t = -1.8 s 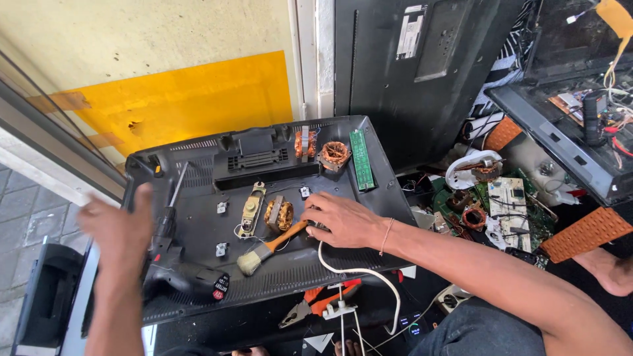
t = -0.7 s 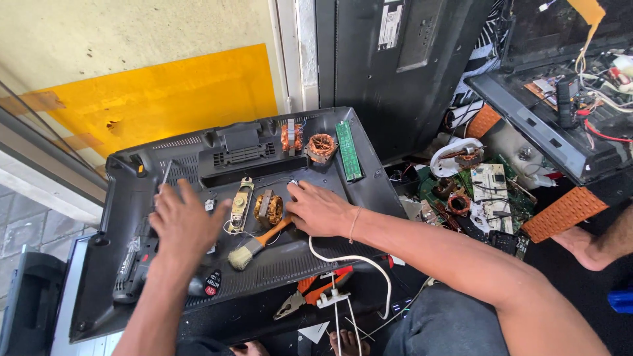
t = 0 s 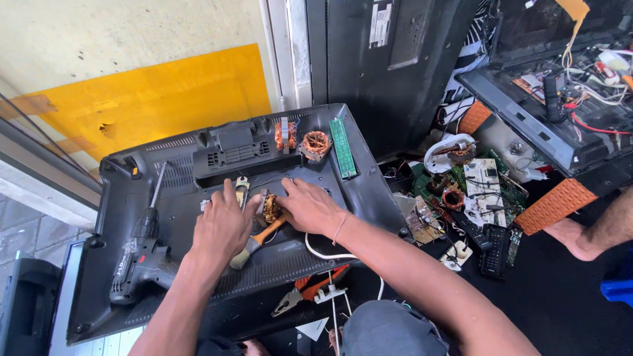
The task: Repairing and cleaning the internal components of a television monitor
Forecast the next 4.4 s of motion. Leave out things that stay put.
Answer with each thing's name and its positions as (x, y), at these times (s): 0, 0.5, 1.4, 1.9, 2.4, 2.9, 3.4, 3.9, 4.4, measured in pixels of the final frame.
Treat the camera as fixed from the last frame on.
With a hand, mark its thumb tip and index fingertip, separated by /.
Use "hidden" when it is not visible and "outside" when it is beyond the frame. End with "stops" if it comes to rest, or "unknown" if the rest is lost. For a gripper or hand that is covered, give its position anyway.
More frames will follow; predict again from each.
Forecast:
left hand: (259, 196)/(227, 185) (291, 215)/(250, 186) (284, 224)/(251, 189) (276, 210)/(250, 192) (277, 215)/(250, 188) (270, 225)/(246, 195) (258, 224)/(244, 208) (263, 205)/(239, 176) (260, 211)/(219, 184)

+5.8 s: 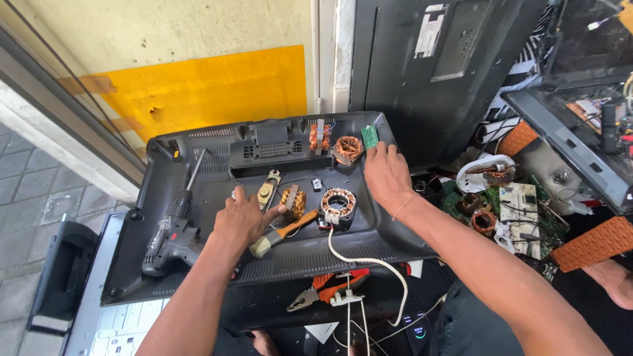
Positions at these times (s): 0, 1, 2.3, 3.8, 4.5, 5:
long narrow circuit board, green with brown back: (374, 148) (350, 163) (257, 153) (275, 145) stops
left hand: (284, 207)/(251, 204) (287, 211)/(255, 205) (225, 155)/(225, 157) (253, 151)/(230, 155) (249, 171)/(244, 175) (253, 162)/(250, 166)
right hand: (370, 170)/(375, 155) (371, 172)/(363, 153) (369, 176)/(365, 169) (383, 176)/(390, 154) (387, 173)/(387, 163) (400, 167)/(393, 152)

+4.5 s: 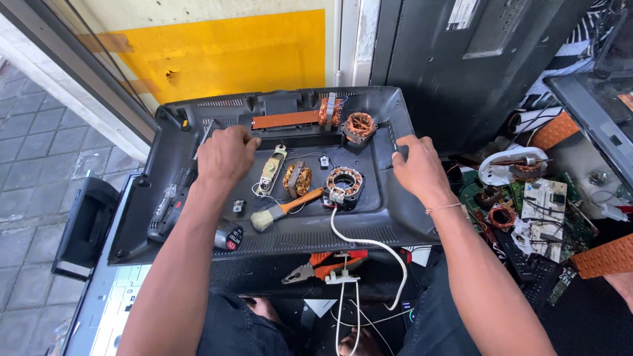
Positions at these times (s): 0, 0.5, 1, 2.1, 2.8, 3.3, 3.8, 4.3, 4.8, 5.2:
paintbrush with orange handle: (286, 208) (286, 208) (286, 208) (300, 152) (399, 109) (386, 126) (381, 125) (382, 121) (386, 131) (394, 127)
left hand: (255, 142)/(251, 146) (257, 132)/(254, 136) (280, 173)/(282, 171) (297, 167)/(302, 158) (314, 182)/(294, 151) (312, 187)/(298, 165) stops
right hand: (398, 154)/(400, 144) (414, 150)/(408, 132) (404, 152)/(404, 141) (394, 135)/(398, 127) (401, 103)/(410, 103) (380, 123)/(389, 126) (375, 119)/(380, 124) (374, 124)/(376, 128) (380, 138)/(387, 143) (384, 131)/(381, 127)

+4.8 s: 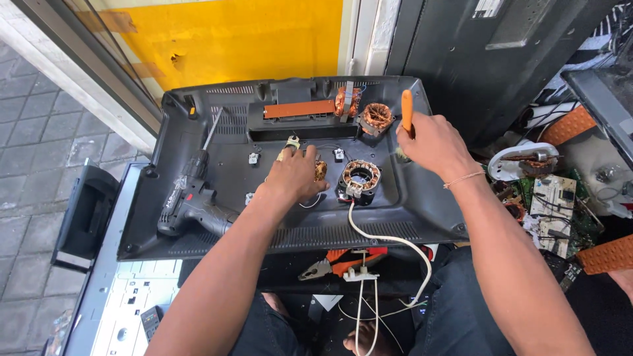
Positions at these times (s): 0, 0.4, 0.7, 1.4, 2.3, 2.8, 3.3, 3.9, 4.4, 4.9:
paintbrush with orange handle: (407, 125) (417, 120) (411, 139) (418, 137) (407, 141) (433, 123) (482, 107) (457, 119) stops
left hand: (327, 185)/(310, 160) (327, 185)/(310, 160) (328, 186)/(310, 160) (327, 185)/(311, 159) (327, 186)/(310, 160) (328, 186)/(310, 160) (331, 184)/(309, 160) (407, 163)/(403, 154) (414, 158)/(414, 155) (413, 157)/(412, 156)
right hand: (403, 132)/(408, 137) (409, 124)/(405, 120) (406, 143)/(401, 141) (403, 146)/(397, 144) (404, 147)/(410, 155) (421, 129)/(419, 133) (469, 107)/(464, 101) (446, 122)/(449, 125) stops

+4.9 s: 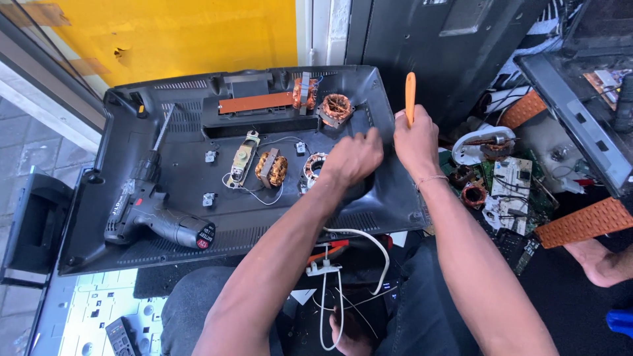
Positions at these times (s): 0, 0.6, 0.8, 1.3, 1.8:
paintbrush with orange handle: (410, 109) (441, 96) (434, 103) (396, 159) (414, 155)
left hand: (373, 149)/(371, 148) (349, 143)/(338, 149) (370, 209)/(359, 200) (359, 255)/(342, 231) (347, 255)/(342, 231)
right hand: (404, 113)/(402, 116) (441, 88)/(428, 87) (434, 99)/(419, 99) (391, 163)/(399, 168) (406, 158)/(423, 169)

